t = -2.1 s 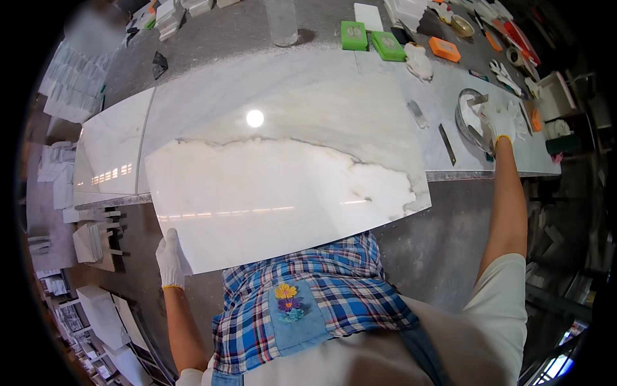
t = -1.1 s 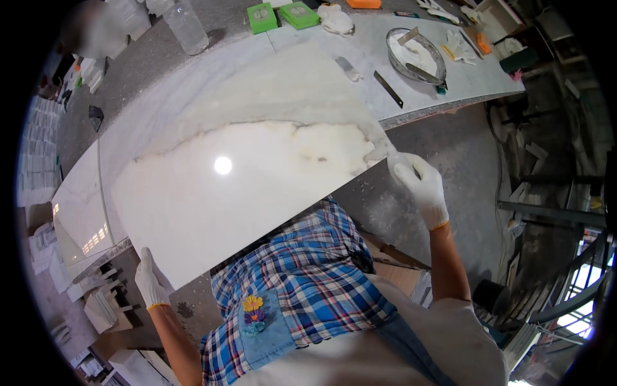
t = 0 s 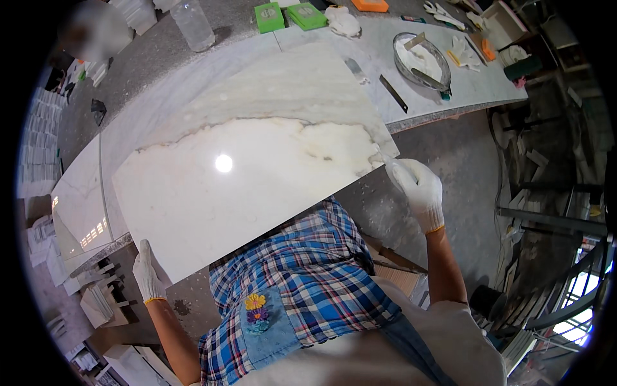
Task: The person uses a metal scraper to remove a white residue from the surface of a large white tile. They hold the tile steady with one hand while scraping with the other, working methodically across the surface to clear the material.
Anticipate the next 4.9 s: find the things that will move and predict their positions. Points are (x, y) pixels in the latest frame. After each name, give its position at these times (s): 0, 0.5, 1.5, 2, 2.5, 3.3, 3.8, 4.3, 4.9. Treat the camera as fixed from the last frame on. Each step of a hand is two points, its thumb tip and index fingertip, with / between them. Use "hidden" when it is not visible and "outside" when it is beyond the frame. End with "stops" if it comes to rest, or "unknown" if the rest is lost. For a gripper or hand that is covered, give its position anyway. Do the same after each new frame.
large white marble tile with a grey vein: (254, 147) (254, 147) (234, 156) (231, 157) (227, 159) (221, 161) stops
small glue bottle with a nozzle: (391, 166) (390, 168) (280, 215) (281, 213) (282, 213) (241, 238) (235, 238) (234, 228) (238, 209)
left hand: (144, 240)/(152, 245) (144, 239)/(153, 244) (150, 237)/(159, 243) (151, 236)/(159, 242) (153, 234)/(161, 245) stops
right hand: (397, 169)/(397, 165) (393, 173)/(395, 165) (290, 216)/(292, 207) (289, 215)/(292, 205) (290, 215)/(292, 204) (250, 242)/(249, 229) (243, 240)/(242, 228) (243, 230)/(241, 219) (245, 214)/(248, 199)

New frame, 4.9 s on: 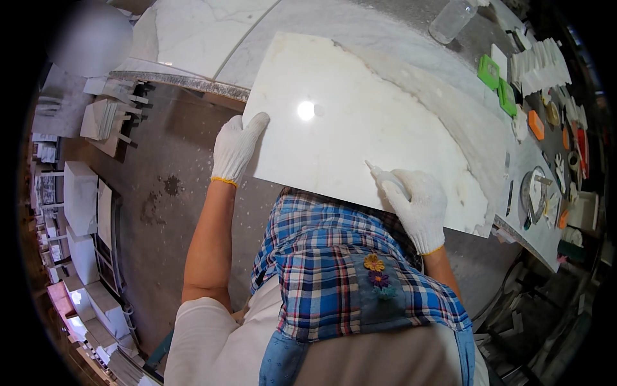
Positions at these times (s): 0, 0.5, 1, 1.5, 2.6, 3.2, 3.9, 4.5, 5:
large white marble tile with a grey vein: (380, 122) (381, 121) (380, 122) (382, 122) (389, 127) (396, 136) (393, 134) stops
small glue bottle with a nozzle: (382, 177) (384, 173) (385, 170) (397, 149) (448, 143) (545, 200) hidden hidden (543, 200)
flat metal scraper blade: (543, 179) (543, 179) (543, 179) (543, 179) (543, 179) (543, 179) (543, 179) (539, 192) (495, 220)
left hand: (266, 116)/(249, 133) (265, 117)/(248, 134) (265, 117)/(249, 135) (264, 117)/(250, 133) (260, 118)/(249, 130) (248, 115)/(242, 131) (247, 116)/(246, 128) (249, 110)/(245, 128) (246, 110)/(246, 123)
right hand: (387, 186)/(395, 177) (390, 182)/(398, 175) (391, 180)/(400, 171) (405, 158)/(411, 152) (448, 153)/(450, 145) (543, 198)/(545, 203) (548, 188)/(554, 189) (542, 191)/(545, 190) (493, 234)/(491, 228)

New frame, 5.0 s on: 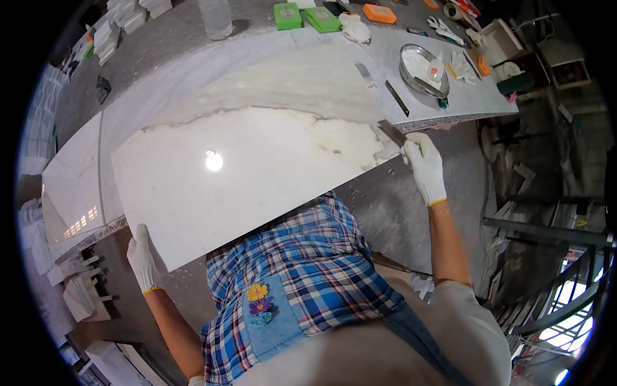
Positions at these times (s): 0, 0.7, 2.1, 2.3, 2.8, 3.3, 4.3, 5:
large white marble tile with a grey vein: (253, 138) (253, 140) (253, 140) (254, 139) (254, 139) (244, 143) (239, 144) (239, 145)
flat metal scraper blade: (391, 133) (386, 141) (370, 150) (388, 143) (378, 145) (296, 192) (259, 193) (260, 211)
right hand: (408, 142)/(404, 139) (390, 159)/(390, 140) (378, 168)/(378, 149) (389, 159)/(388, 139) (383, 164)/(384, 147) (318, 210)/(312, 186) (279, 212)/(275, 181) (287, 224)/(277, 200)

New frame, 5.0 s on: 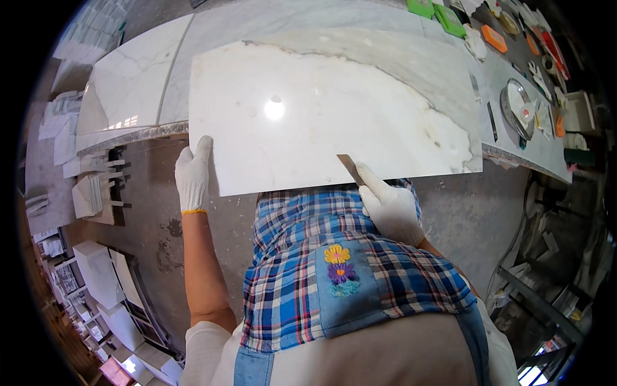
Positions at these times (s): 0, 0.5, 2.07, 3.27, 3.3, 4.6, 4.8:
large white marble tile with a grey vein: (335, 98) (323, 96) (268, 103) (238, 128) (237, 127) (280, 98) (353, 87)
flat metal scraper blade: (350, 169) (343, 160) (323, 137) (290, 160) (289, 160) (338, 133) (375, 121)
right hand: (365, 192)/(363, 166) (360, 183)/(358, 157) (345, 152)/(332, 131) (320, 161)/(301, 150) (318, 161)/(299, 151) (359, 152)/(348, 129) (380, 148)/(386, 118)

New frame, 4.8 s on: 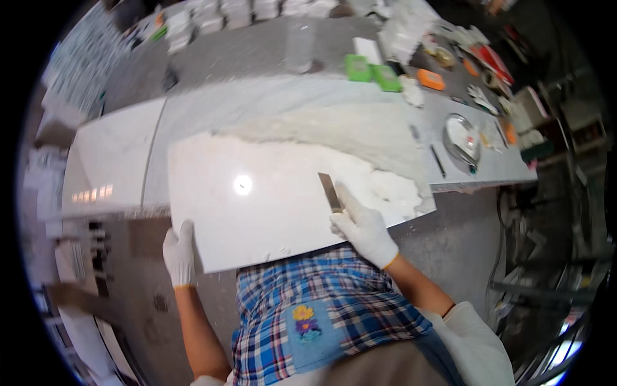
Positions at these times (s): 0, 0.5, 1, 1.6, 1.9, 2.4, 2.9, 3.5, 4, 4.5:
large white marble tile with a grey vein: (301, 176) (308, 182) (173, 260) stops
flat metal scraper blade: (330, 192) (354, 190) (331, 153) (268, 136) (259, 151) (254, 161) (294, 163) (275, 178) (255, 183) (266, 176)
left hand: (189, 220)/(188, 229) (188, 221)/(187, 229) (174, 252)/(200, 245) (209, 245)/(220, 245) (213, 259)/(229, 259) (217, 261)/(231, 260) (216, 259)/(228, 260) (255, 274)/(258, 279) (254, 271)/(255, 276) (253, 265)/(254, 269)
right hand: (337, 215)/(339, 188) (354, 207)/(350, 204) (336, 172)/(332, 172) (284, 159)/(280, 163) (263, 179)/(264, 181) (254, 185)/(253, 184) (298, 181)/(296, 189) (286, 194)/(285, 197) (267, 204)/(266, 202) (274, 200)/(273, 188)

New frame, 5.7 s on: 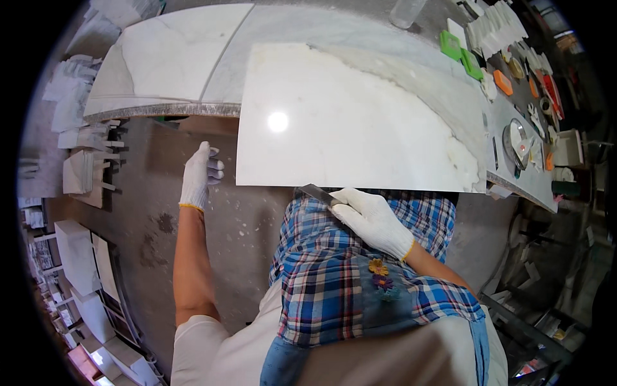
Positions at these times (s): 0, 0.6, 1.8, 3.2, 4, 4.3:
large white marble tile with a grey vein: (366, 113) (397, 121) (413, 125) (398, 118) (386, 113) (384, 115)
flat metal scraper blade: (319, 195) (394, 124) (497, 185) (413, 90) (410, 77) (455, 118)
left hand: (205, 142)/(218, 154) (239, 125)/(235, 134) (234, 126)/(233, 137) (239, 131)/(235, 138) (252, 129)/(241, 142) (250, 131)/(239, 144)
right hand: (336, 205)/(331, 202) (392, 144)/(383, 142) (486, 195)/(483, 192) (414, 107)/(409, 105) (409, 94)/(394, 92) (452, 132)/(446, 132)

